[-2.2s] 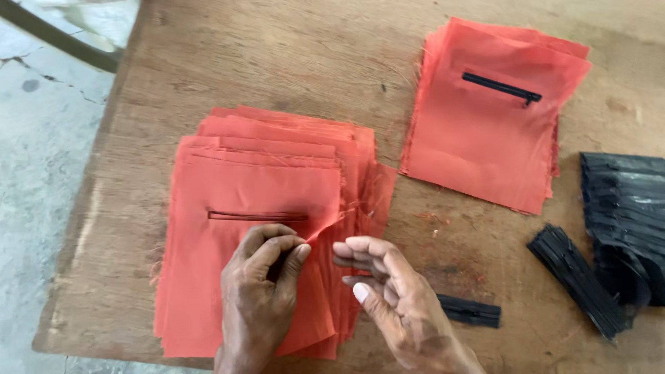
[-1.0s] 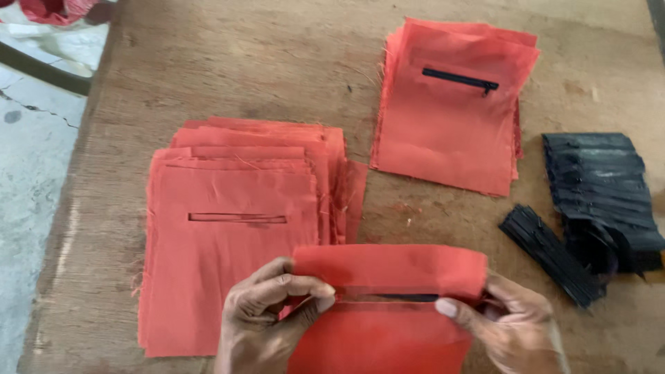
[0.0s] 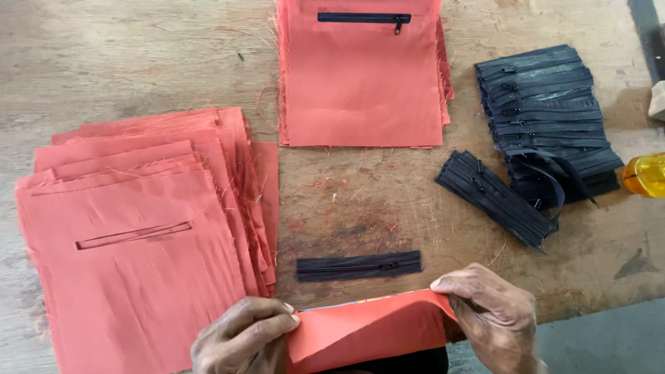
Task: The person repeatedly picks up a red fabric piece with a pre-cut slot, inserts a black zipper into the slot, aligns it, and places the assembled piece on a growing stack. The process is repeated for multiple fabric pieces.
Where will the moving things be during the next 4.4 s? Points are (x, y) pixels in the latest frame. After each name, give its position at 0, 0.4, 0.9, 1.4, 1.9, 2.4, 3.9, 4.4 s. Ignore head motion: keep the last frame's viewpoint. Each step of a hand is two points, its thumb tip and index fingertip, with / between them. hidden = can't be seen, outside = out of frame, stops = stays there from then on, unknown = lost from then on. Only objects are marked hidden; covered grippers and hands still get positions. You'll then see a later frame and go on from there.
red fabric piece with slot: (369, 332) (367, 330) (366, 328) (366, 331) (365, 323) (364, 324) (362, 311) (362, 305)
left hand: (281, 319)/(287, 318) (281, 312)/(282, 313) (276, 311)/(279, 313) (287, 312)/(285, 304) (289, 300)/(287, 295) (281, 304)/(282, 300) (290, 289)/(280, 280) (293, 275)/(267, 240)
right hand: (444, 294)/(441, 286) (432, 291)/(434, 278) (433, 291)/(435, 278) (432, 286)/(438, 276) (435, 286)/(442, 273) (430, 288)/(436, 279) (424, 268)/(435, 259) (421, 266)/(437, 255)

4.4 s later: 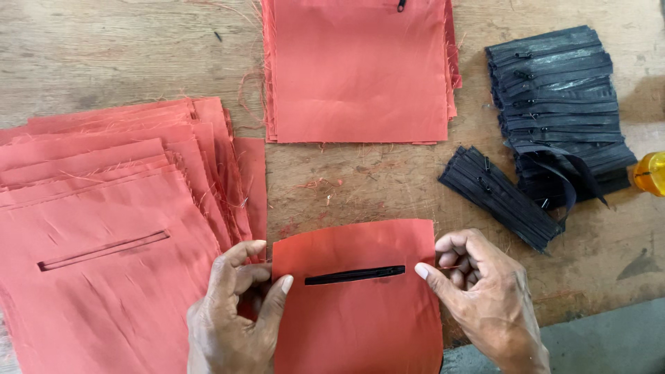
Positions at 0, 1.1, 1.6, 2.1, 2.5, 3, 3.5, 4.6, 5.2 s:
red fabric piece with slot: (359, 312) (350, 313) (347, 312) (348, 313) (352, 314) (372, 314) (361, 310) (362, 309) (370, 317)
left hand: (285, 281)/(255, 243) (295, 280)/(267, 241) (295, 276)/(267, 241) (296, 274)/(276, 243) (286, 297)/(302, 267) (350, 294)/(369, 265) (333, 290)/(344, 264) (313, 299)/(345, 263) (362, 278)/(358, 243)
right hand: (421, 267)/(437, 255) (371, 281)/(366, 265) (365, 280)/(360, 264) (365, 280)/(361, 264) (374, 282)/(369, 265) (392, 279)/(390, 261) (401, 280)/(398, 260) (411, 277)/(406, 258) (424, 275)/(434, 255)

